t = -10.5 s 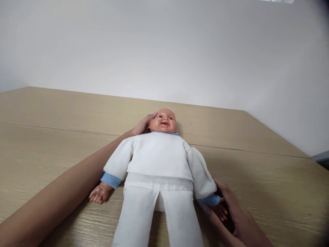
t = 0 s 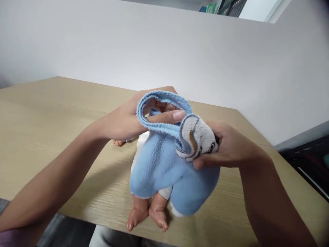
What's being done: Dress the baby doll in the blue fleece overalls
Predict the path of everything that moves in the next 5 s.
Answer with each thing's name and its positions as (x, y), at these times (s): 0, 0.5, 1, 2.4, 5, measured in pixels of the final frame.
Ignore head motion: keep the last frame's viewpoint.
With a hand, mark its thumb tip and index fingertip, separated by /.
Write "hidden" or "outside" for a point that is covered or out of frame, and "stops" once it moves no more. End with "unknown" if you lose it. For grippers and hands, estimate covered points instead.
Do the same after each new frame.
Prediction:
blue fleece overalls: (174, 158) (167, 144) (165, 149) (163, 146) (160, 152)
left hand: (187, 122)/(180, 118) (167, 115)/(161, 112) (169, 132)/(175, 118) (169, 121)/(166, 117) (146, 153)/(148, 152)
right hand: (190, 171)/(185, 148) (178, 129)/(186, 119) (176, 113)/(199, 124) (176, 157)/(174, 147) unknown

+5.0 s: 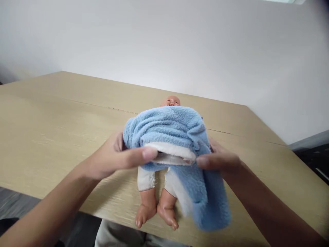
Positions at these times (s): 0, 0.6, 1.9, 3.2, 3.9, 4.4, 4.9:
blue fleece overalls: (177, 151) (166, 188) (159, 198) (159, 182) (163, 173) (164, 178) (167, 178)
left hand: (162, 151)/(162, 150) (157, 176)/(157, 170) (148, 187)/(149, 180) (137, 175)/(139, 164) (138, 165)/(142, 147) (172, 167)/(173, 147) (183, 168)/(182, 163)

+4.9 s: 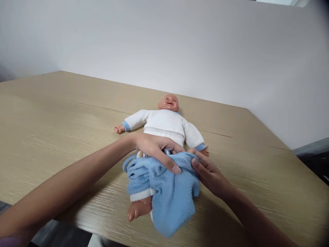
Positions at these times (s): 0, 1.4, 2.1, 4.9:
blue fleece overalls: (164, 187) (171, 188) (169, 180) (169, 195)
left hand: (182, 177)/(181, 170) (166, 194)/(180, 182) (163, 198)/(175, 189) (166, 200)/(175, 170)
right hand: (192, 162)/(186, 167) (203, 208)/(173, 177) (197, 212)/(178, 183) (182, 205)/(174, 205)

